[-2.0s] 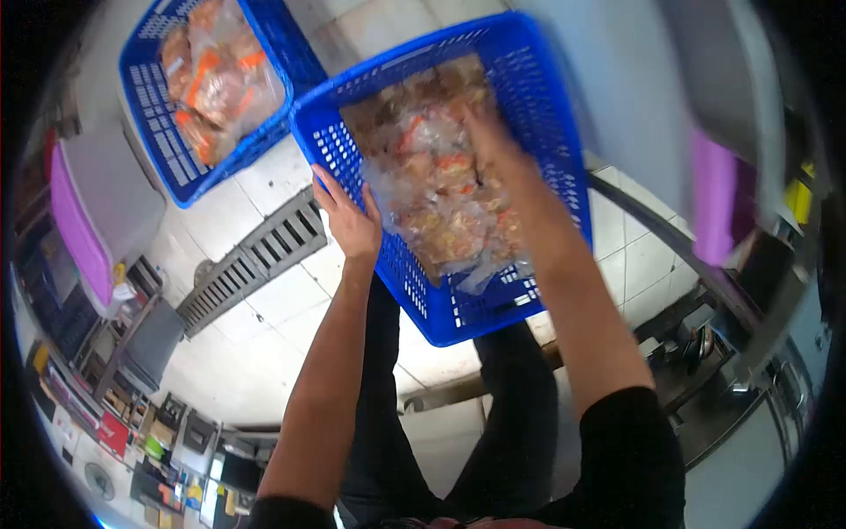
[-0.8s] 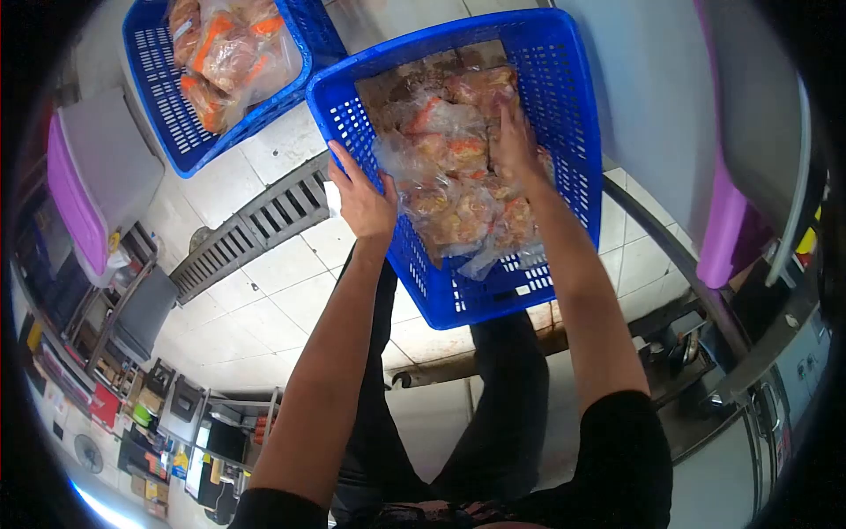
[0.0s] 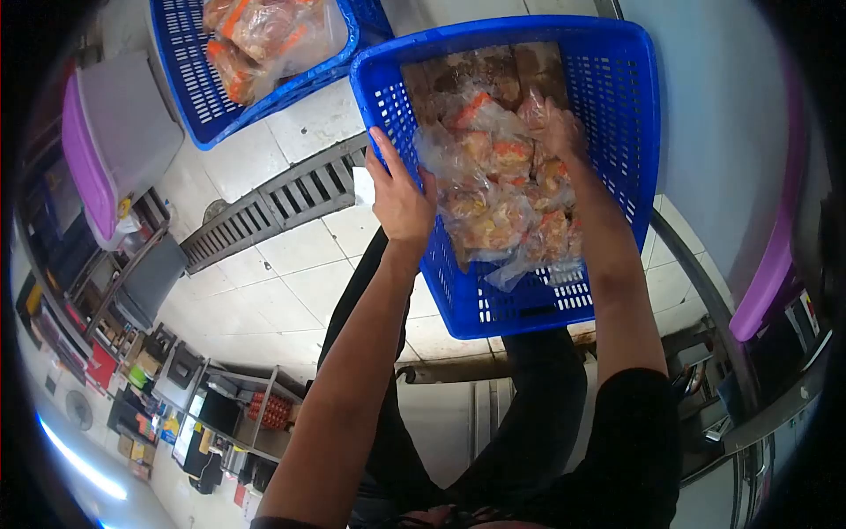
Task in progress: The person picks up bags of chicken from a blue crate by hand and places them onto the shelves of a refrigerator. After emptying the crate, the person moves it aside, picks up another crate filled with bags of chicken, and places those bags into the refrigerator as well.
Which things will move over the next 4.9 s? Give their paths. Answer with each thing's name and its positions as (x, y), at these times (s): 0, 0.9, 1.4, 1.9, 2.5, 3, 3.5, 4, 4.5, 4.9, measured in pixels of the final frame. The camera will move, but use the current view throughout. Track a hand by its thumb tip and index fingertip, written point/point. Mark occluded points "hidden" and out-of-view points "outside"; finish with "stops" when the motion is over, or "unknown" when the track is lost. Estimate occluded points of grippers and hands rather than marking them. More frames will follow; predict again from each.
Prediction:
bag of pinkish-yellow chicken: (539, 119) (635, 373) outside outside outside (554, 519) hidden hidden hidden hidden
clear and orange chicken bag: (510, 156) (510, 156) (510, 156) (510, 156) (510, 156) (510, 156) (510, 156) (510, 156) (507, 164) (541, 155)
left hand: (421, 170)/(370, 131) (597, 402)/(595, 357) outside/(611, 516) unknown
right hand: (528, 134)/(546, 105) (656, 397)/(693, 345) outside/(657, 522) outside outside (545, 522)/(541, 520) outside (561, 450)/(576, 437) (496, 137)/(515, 120) (567, 180)/(562, 169)

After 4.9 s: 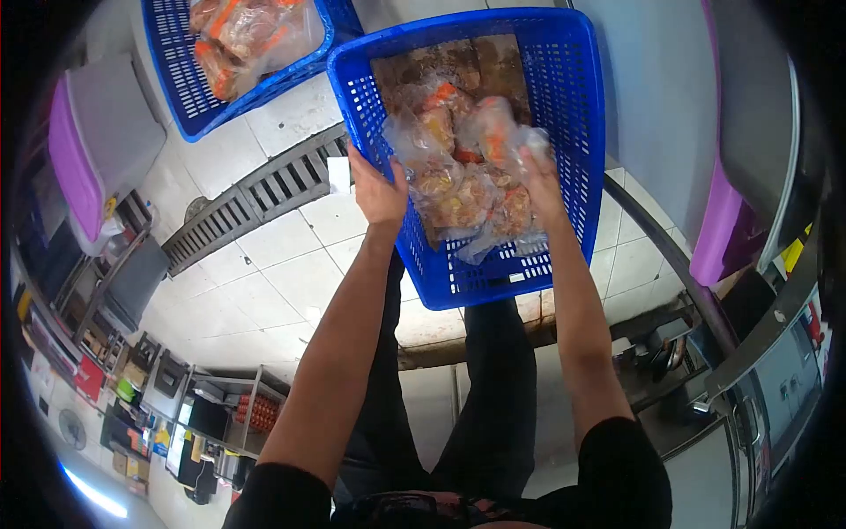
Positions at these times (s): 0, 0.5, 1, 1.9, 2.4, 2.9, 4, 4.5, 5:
clear and orange chicken bag: (498, 134) (311, 85) (249, 59) (249, 59) (249, 59) (249, 59) hidden hidden hidden
loose clear and orange chicken bag: (431, 131) (431, 131) (431, 131) (431, 131) (432, 136) (381, 104) (256, 61) stops
orange-banded chicken bag: (446, 99) (446, 99) (446, 99) (446, 99) (446, 99) hidden (441, 124) (473, 161) (557, 227)
left hand: (393, 159)/(348, 142) (256, 177)/(282, 143) (370, 133)/(353, 128) (369, 133)/(355, 134) (368, 134)/(355, 136) (374, 139)/(361, 137) (371, 133)/(356, 134) (386, 137)/(352, 131) (560, 280)/(540, 209)
right hand: (521, 151)/(518, 144) (444, 121)/(427, 91) (414, 178)/(425, 150) (416, 81)/(434, 55) (420, 146)/(423, 141) (482, 91)/(467, 82) (443, 137)/(456, 112) (478, 168)/(483, 152) (561, 276)/(581, 226)

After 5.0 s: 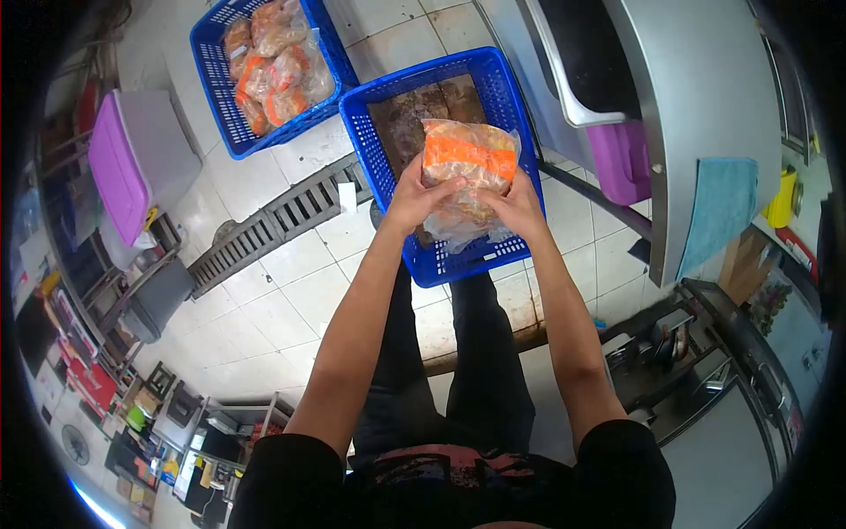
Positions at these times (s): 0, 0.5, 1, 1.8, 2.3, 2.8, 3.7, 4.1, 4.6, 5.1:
orange-banded chicken bag: (468, 165) (507, 198) (504, 206) (496, 204) (474, 222) (465, 217) (457, 243) (554, 360) (609, 460) (606, 467)
left hand: (465, 183)/(452, 154) (503, 210)/(487, 183) (497, 219)/(483, 187) (478, 242)/(469, 196) (494, 241)/(477, 175) (478, 212)/(468, 175) (458, 219)/(441, 182) (550, 359)/(575, 282) (631, 437)/(649, 393) (617, 449)/(625, 429)
right hand: (477, 193)/(484, 163) (511, 220)/(529, 187) (503, 225)/(520, 191) (472, 236)/(526, 157) (453, 261)/(484, 184) (456, 241)/(489, 179) (458, 300)/(493, 239) (509, 405)/(593, 367) (614, 490)/(636, 454) (606, 492)/(612, 482)

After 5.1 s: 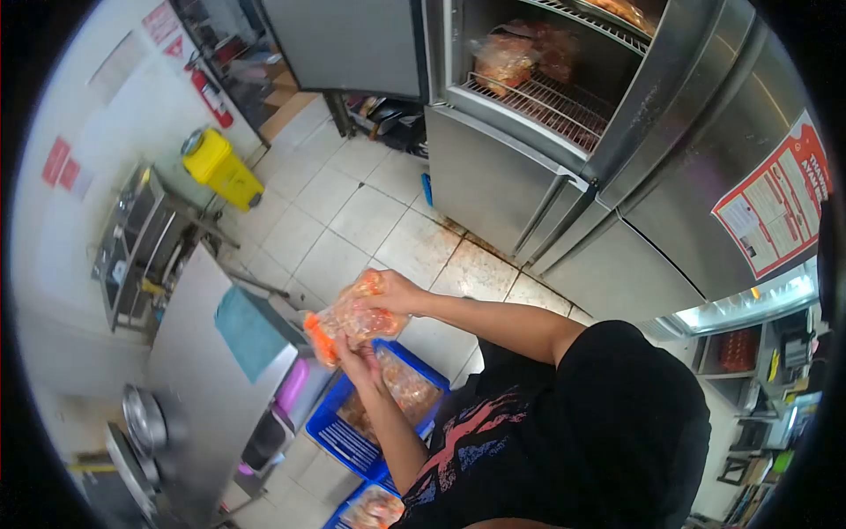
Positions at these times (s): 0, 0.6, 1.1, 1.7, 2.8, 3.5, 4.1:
orange-banded chicken bag: (354, 319) (558, 54) (547, 59) (543, 62) hidden hidden hidden
orange bag of yellowish chicken: hidden hidden hidden hidden (373, 376) (375, 413) (371, 423)
left hand: (338, 333)/(337, 320) (395, 257)/(393, 265) (411, 296)/(405, 301) (397, 339)/(396, 343) (394, 449)/(396, 463) (369, 434)/(378, 446) (363, 440)/(362, 443)
right hand: (358, 305)/(358, 293) (550, 48)/(557, 34) (543, 51)/(557, 36) (539, 59)/(543, 54) (375, 393)/(361, 389) (376, 410)/(363, 412) (357, 436)/(351, 428)

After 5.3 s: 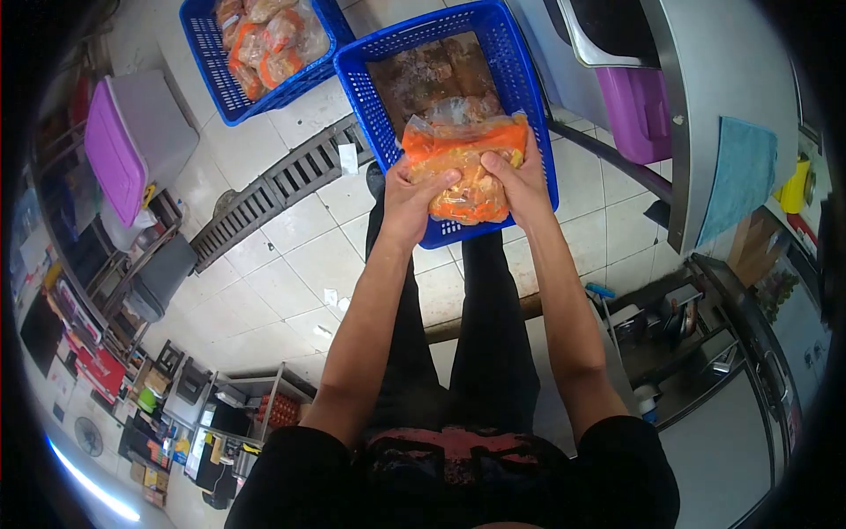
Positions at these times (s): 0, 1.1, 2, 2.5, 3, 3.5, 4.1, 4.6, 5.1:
orange bag of yellowish chicken: (465, 168) (457, 210) (447, 234) (470, 254) (495, 256) (512, 323) (601, 440) (638, 479) (574, 507)
left hand: (455, 176)/(445, 148) (445, 197)/(439, 167) (452, 203)/(442, 175) (452, 203)/(454, 188) (488, 242)/(472, 204) (472, 298)/(462, 188) (539, 339)/(558, 257) (634, 420)/(649, 394) (599, 495)/(612, 484)
right hand: (482, 156)/(505, 120) (461, 216)/(476, 173) (456, 181)/(468, 163) (487, 227)/(489, 198) (499, 229)/(506, 203) (501, 280)/(529, 221) (558, 363)/(602, 314) (568, 433)/(629, 449) (568, 498)/(567, 493)

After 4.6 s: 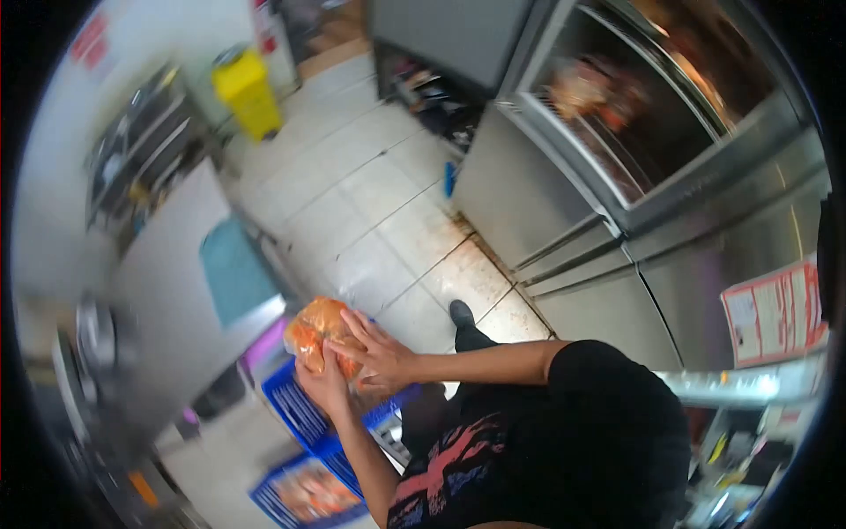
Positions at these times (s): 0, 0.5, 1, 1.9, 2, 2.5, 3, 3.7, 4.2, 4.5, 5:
orange bag of yellowish chicken: (326, 336) (615, 113) (612, 111) (590, 131) (590, 131) hidden hidden hidden hidden hidden hidden
orange chicken bag with clear tail: (349, 360) (349, 360) (349, 360) (349, 360) (349, 360) (355, 360) (333, 361) (352, 391) (319, 466) (321, 478) (321, 478)
left hand: (326, 342)/(312, 340) (522, 165)/(509, 151) (443, 238)/(429, 240) (371, 414)/(365, 415) (372, 421)/(358, 427) (350, 430)/(341, 448) (347, 429)/(339, 449) (330, 410)/(331, 406) (323, 483)/(326, 475) (345, 426)/(351, 443) (349, 417)/(351, 445)
right hand: (361, 373)/(336, 337) (613, 126)/(612, 128) (609, 116)/(625, 114) (415, 272)/(410, 268) (381, 340)/(372, 336) (341, 378)/(333, 389) (319, 371)/(317, 371) (340, 399)/(329, 393) (310, 425)/(306, 420) (374, 377)/(353, 379) (386, 379)/(381, 378)

